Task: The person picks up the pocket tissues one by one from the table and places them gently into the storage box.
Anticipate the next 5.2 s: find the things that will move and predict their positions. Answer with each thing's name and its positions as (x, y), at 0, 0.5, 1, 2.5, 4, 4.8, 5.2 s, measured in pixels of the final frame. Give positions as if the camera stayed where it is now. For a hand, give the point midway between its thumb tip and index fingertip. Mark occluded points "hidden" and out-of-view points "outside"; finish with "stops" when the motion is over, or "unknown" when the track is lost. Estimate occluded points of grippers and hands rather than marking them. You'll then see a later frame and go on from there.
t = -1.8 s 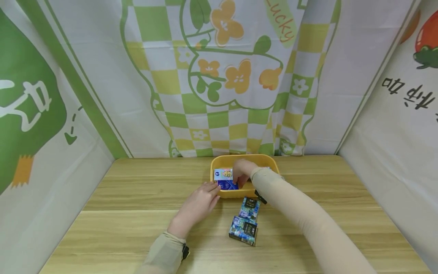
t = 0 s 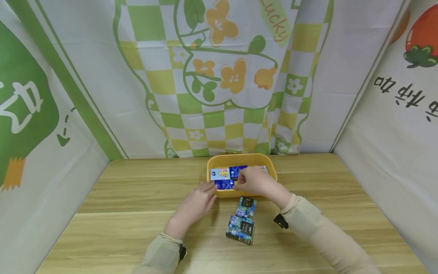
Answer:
right hand: (231, 187) (232, 194) (234, 205) (237, 227) (237, 229) stops

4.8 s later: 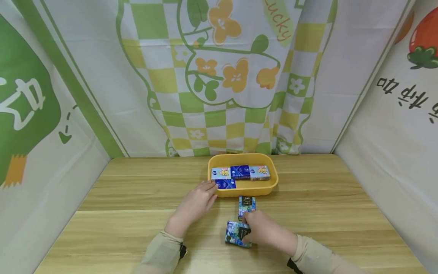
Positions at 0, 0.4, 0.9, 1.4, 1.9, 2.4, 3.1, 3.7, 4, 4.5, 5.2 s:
blue-green floral tissue pack with black label: (238, 234) (237, 235) (237, 232) (241, 218) (246, 204) (249, 190) (250, 178) (248, 175) (248, 175) (249, 176) (248, 179)
right hand: (236, 232) (237, 231) (236, 228) (240, 213) (244, 199) (247, 183) (247, 172) (245, 171) (245, 172) (246, 171) (244, 174)

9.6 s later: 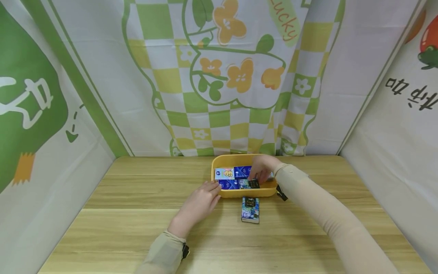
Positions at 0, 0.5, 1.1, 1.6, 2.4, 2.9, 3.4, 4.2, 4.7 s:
right hand: (244, 178) (243, 178) (245, 176) (247, 173) (250, 176) (249, 181) (249, 190) (248, 198) (249, 201)

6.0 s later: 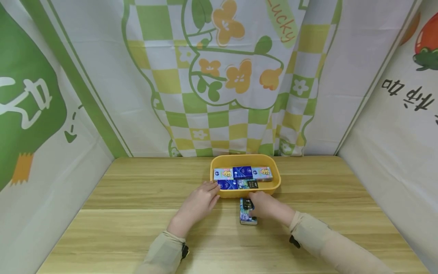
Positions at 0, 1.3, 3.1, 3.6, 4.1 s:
blue-green floral tissue pack with black label: (248, 211) (249, 215) (256, 194) (261, 182) (263, 175)
right hand: (242, 206) (240, 209) (251, 186) (257, 175) (261, 170)

